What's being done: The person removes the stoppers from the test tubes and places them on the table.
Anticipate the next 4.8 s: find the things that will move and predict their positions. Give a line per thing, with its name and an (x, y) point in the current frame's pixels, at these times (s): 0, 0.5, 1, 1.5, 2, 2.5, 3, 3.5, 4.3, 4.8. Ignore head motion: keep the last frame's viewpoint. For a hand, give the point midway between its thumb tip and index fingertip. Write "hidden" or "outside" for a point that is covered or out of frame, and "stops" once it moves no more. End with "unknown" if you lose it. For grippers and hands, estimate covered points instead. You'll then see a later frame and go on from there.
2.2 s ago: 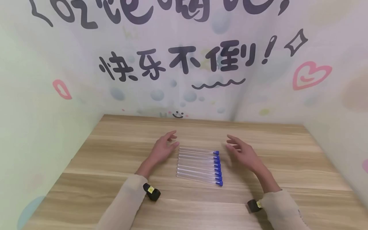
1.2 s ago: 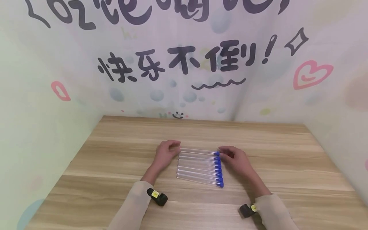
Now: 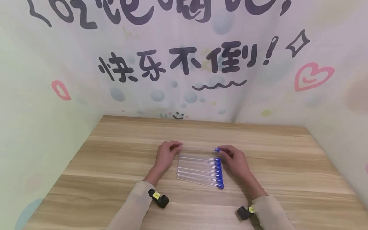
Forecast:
clear test tube: (199, 148) (199, 143) (201, 144) (202, 144) (200, 143) (198, 144) (198, 144) (199, 144) (196, 140) (197, 139)
blue stopper: (217, 150) (218, 144) (220, 144) (221, 143) (219, 144) (218, 145) (218, 146) (219, 145) (225, 141) (223, 141)
left hand: (182, 146) (182, 141) (184, 143) (185, 143) (183, 142) (182, 141) (182, 141) (181, 141) (180, 138) (180, 137)
right hand: (219, 149) (217, 144) (218, 144) (219, 143) (218, 145) (216, 146) (216, 147) (218, 145) (224, 141) (222, 141)

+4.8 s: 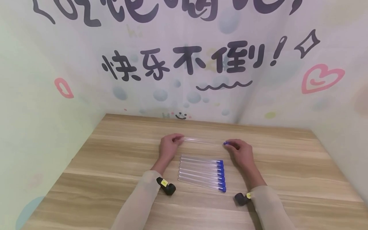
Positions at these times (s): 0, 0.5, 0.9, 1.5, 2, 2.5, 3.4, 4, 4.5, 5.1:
left hand: (183, 137) (184, 139) (184, 139) (183, 139) (181, 139) (182, 146) (184, 152) stops
right hand: (225, 143) (224, 143) (224, 143) (228, 139) (231, 143) (226, 152) (221, 159) (221, 159) (221, 159) (220, 155)

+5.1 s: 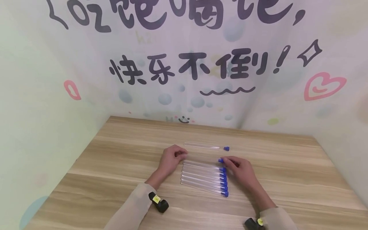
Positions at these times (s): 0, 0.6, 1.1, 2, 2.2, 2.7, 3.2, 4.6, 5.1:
clear test tube: (204, 157) (205, 150) (205, 151) (204, 152) (204, 153) (205, 155) (204, 152) stops
blue stopper: (221, 161) (224, 151) (224, 151) (223, 153) (223, 155) (223, 158) (227, 153) stops
right hand: (222, 159) (220, 151) (221, 151) (221, 153) (221, 155) (221, 159) (225, 154) stops

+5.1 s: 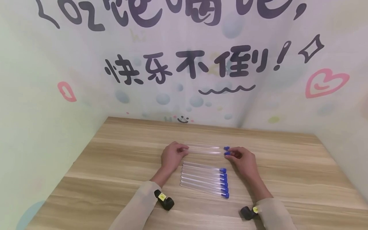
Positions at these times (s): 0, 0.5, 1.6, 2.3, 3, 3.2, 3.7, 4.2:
left hand: (188, 150) (187, 149) (187, 150) (187, 152) (186, 158) (186, 159) (184, 161) (184, 162)
right hand: (227, 154) (226, 154) (231, 148) (232, 151) (230, 162) (228, 166) (225, 170) (224, 170)

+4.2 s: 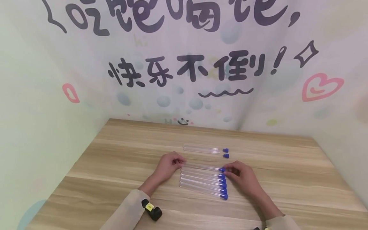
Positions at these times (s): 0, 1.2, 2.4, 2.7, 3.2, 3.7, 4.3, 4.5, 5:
clear test tube: (203, 166) (204, 162) (205, 156) (206, 156) (206, 156) stops
blue stopper: (223, 170) (224, 165) (226, 159) (227, 158) (226, 157) (223, 160) stops
left hand: (184, 163) (185, 159) (188, 153) (188, 155) (188, 156) (186, 153) (186, 153) stops
right hand: (224, 170) (225, 166) (224, 158) (225, 158) (225, 158) (222, 161) stops

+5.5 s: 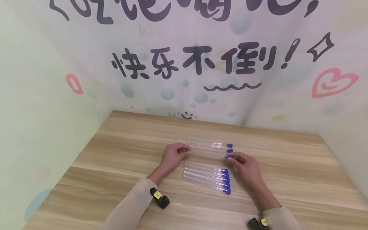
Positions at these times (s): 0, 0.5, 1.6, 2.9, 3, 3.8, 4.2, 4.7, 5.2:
left hand: (190, 151) (190, 151) (188, 150) (190, 150) (190, 150) (191, 154) (189, 158) stops
right hand: (227, 157) (227, 157) (230, 156) (231, 153) (232, 153) (227, 162) (226, 168) stops

